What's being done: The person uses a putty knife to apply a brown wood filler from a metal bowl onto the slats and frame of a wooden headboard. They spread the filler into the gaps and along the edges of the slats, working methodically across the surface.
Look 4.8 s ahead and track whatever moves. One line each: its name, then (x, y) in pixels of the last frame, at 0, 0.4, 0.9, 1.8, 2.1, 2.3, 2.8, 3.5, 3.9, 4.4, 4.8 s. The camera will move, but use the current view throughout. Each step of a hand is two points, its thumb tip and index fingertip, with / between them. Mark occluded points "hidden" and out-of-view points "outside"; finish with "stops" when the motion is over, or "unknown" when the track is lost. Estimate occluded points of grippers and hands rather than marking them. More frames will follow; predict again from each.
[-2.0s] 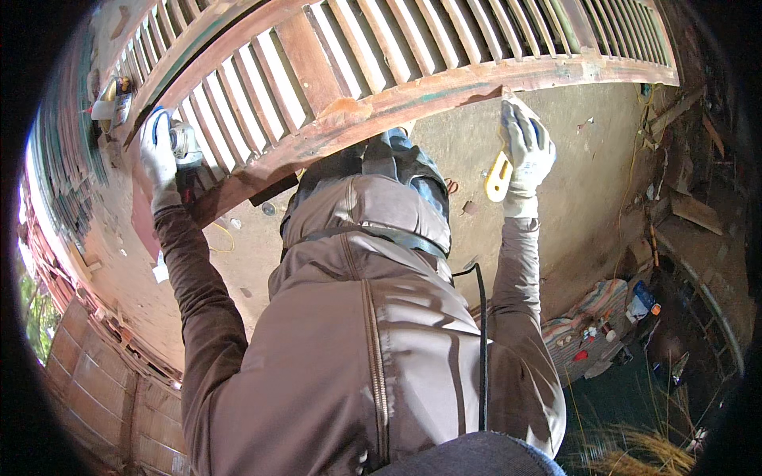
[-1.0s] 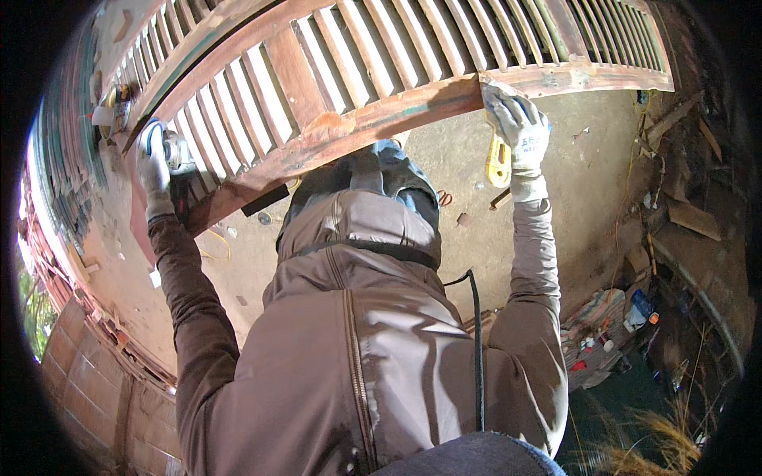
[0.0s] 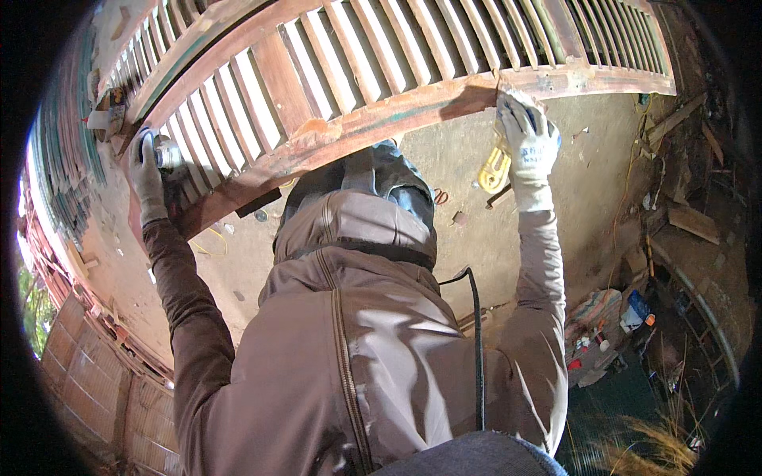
yellow-handled putty knife: (500, 140) (511, 139) (541, 132) (537, 122) (539, 125) (535, 128) (523, 127) (549, 113) (564, 126) (539, 104) (558, 139)
left hand: (144, 138)/(147, 130) (146, 136)/(149, 127) (144, 140)/(145, 131) (145, 136)/(148, 129) (145, 138)/(147, 130) (146, 138)/(147, 130) (144, 140)/(146, 131) (144, 137)/(146, 128) (150, 132)/(142, 118) (179, 131)/(139, 115) (192, 159)/(136, 182)
right hand: (509, 127)/(503, 107) (510, 122)/(507, 101) (530, 115)/(532, 89) (528, 110)/(529, 88) (531, 114)/(531, 94) (529, 122)/(527, 99) (532, 122)/(532, 103) (541, 105)/(540, 90) (557, 115)/(549, 101) (536, 95)/(522, 80) (551, 122)/(550, 110)

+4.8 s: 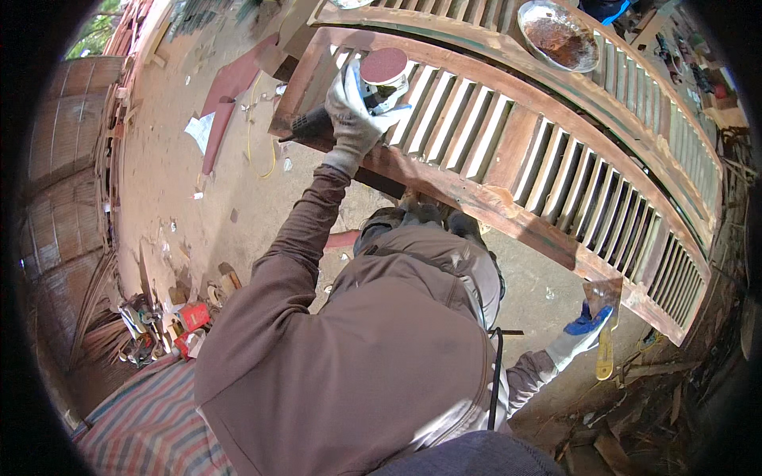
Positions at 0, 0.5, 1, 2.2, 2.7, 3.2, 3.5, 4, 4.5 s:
yellow-handled putty knife: (605, 324) (576, 301) (586, 322) (608, 308) (600, 309) (595, 305) (616, 312) (611, 311) (628, 314)
left hand: (407, 109)/(355, 62) (393, 121)/(358, 86) (400, 141)/(379, 108) (400, 140)/(381, 110) (398, 140)/(376, 113) (394, 140)/(371, 112) (397, 138)/(373, 111) (401, 143)/(376, 114) (419, 146)/(396, 117)
right hand: (610, 311)/(612, 304) (594, 295)/(597, 299) (589, 319)/(603, 308) (610, 300)/(622, 289) (602, 304)/(612, 292) (602, 307)/(610, 294) (618, 304)/(627, 292) (613, 307)/(621, 296) (629, 310)/(636, 299)

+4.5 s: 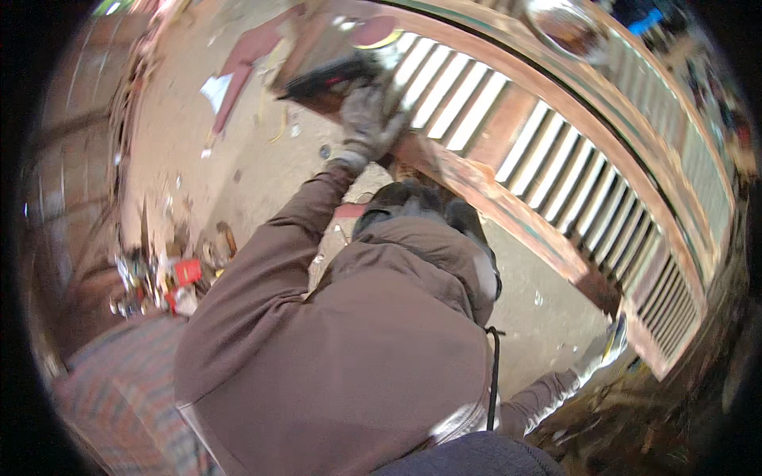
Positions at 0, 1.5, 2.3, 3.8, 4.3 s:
yellow-handled putty knife: (614, 331) (544, 301) (537, 282) (553, 151) (543, 183)
angle grinder with sanding disc: (345, 71) (342, 74) (310, 105) (326, 182) (327, 164)
left hand: (406, 118)/(386, 87) (378, 48)/(380, 32) (292, 133)/(304, 132) (323, 179)/(329, 181) (321, 179)/(325, 182)
right hand: (616, 326)/(625, 315) (541, 289)/(554, 284) (537, 259)/(553, 254) (518, 121)/(559, 132) (525, 144)/(546, 147)

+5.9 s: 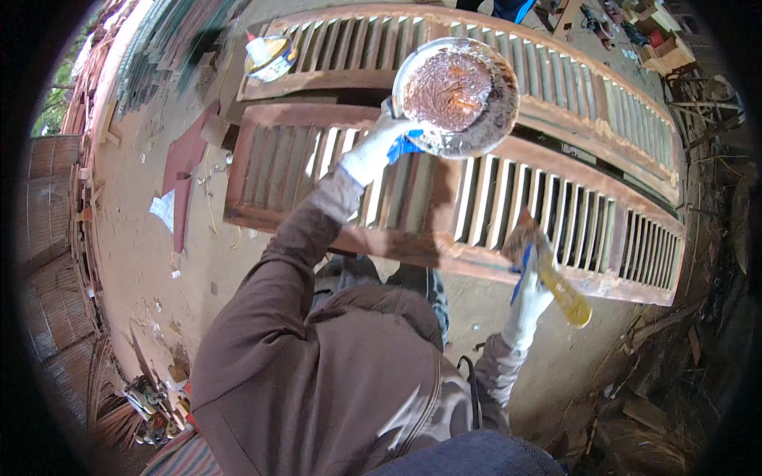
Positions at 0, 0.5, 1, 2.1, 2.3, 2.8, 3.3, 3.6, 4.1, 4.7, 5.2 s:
yellow-handled putty knife: (545, 268) (369, 222) (349, 289) (377, 273) (369, 273) (382, 279) (389, 291) (401, 282) (403, 284) (424, 296) (425, 290)
metal bowl of brown wood filler: (456, 98) (297, 221) (263, 246) (232, 204) stops
left hand: (422, 120)/(425, 103) (308, 260)/(291, 202) (268, 271)/(269, 223) (219, 232)/(231, 229) (217, 230)/(231, 225) (215, 230)/(230, 223) (215, 231)/(230, 221) stops
right hand: (527, 257)/(540, 239) (349, 217)/(362, 225) (334, 286)/(333, 274) (371, 258)/(371, 240) (367, 262)/(366, 245) (385, 267)/(384, 252) (389, 276)/(386, 259) (406, 271)/(401, 255) (404, 273)/(402, 254) (429, 285)/(427, 271) (423, 277)/(425, 261)

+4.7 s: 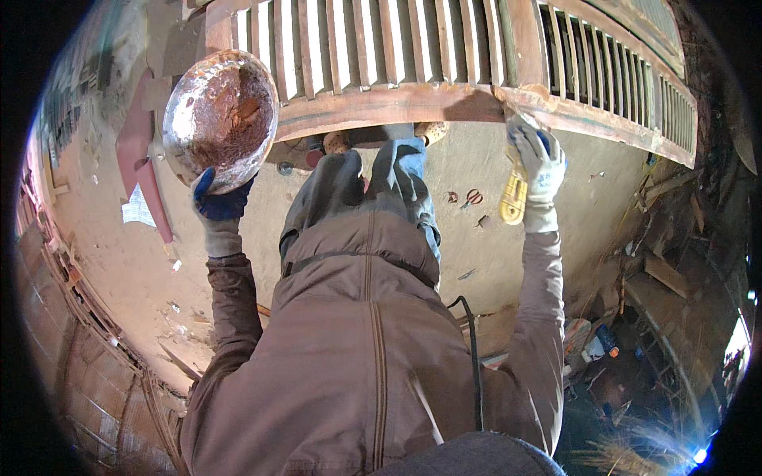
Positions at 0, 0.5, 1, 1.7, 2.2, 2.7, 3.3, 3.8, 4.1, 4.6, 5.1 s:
yellow-handled putty knife: (516, 163) (523, 155) (528, 165) (507, 165) (502, 178) (514, 164) (497, 160) (473, 176) (418, 148) (441, 145) (302, 128)
metal bowl of brown wood filler: (220, 121) (222, 121) (226, 121) (225, 118) (222, 119) (226, 115) (226, 115) (236, 113) (239, 116) (241, 114) (259, 115)
left hand: (206, 171)/(221, 149) (206, 171)/(221, 149) (209, 172)/(226, 151) (207, 170)/(226, 146) (205, 170)/(222, 144) (207, 169)/(224, 146) (206, 168)/(225, 143) (216, 172)/(225, 155) (239, 176)/(230, 160) (244, 177)/(236, 162) (268, 179)/(231, 144)
right hand: (517, 149)/(514, 133) (515, 140)/(515, 120) (517, 149)/(522, 129) (507, 151)/(509, 130) (501, 162)/(502, 142) (507, 154)/(511, 132) (501, 148)/(501, 126) (468, 158)/(468, 136) (425, 132)/(413, 113) (437, 134)/(435, 107) (291, 131)/(283, 115)

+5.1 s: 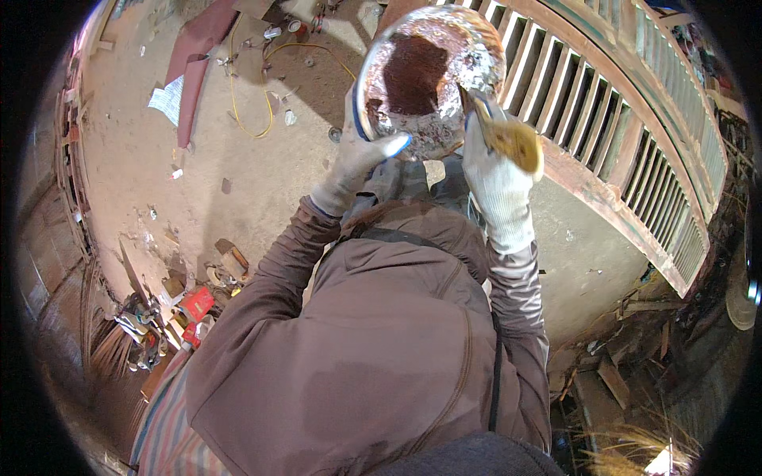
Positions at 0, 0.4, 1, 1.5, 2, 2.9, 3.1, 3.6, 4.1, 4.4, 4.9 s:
yellow-handled putty knife: (491, 126) (512, 135) (535, 198) (539, 199) (548, 194) (525, 187) (518, 181) (536, 195) (535, 213) (523, 190) (481, 169)
metal bowl of brown wood filler: (429, 82) (454, 107) (374, 61) (373, 59) (373, 59) (374, 58) (375, 59) (373, 57) (374, 58) (375, 59) (380, 60)
left hand: (406, 142)/(376, 86) (423, 155)/(395, 82) (336, 119)/(345, 105) (332, 115)/(342, 102) (340, 120)/(342, 99) (349, 121)/(343, 98) (346, 117)/(343, 96) (327, 104)/(341, 95) (343, 115)/(343, 96) (333, 109)/(343, 96) (343, 113)/(348, 94)
right hand: (477, 122)/(481, 105) (483, 144)/(487, 127) (536, 178)/(540, 162) (534, 181)/(544, 165) (542, 182)/(545, 165) (524, 172)/(525, 155) (520, 166)/(520, 151) (534, 178)/(539, 162) (533, 194)/(539, 178) (522, 175)/(528, 157) (492, 161)/(492, 141)

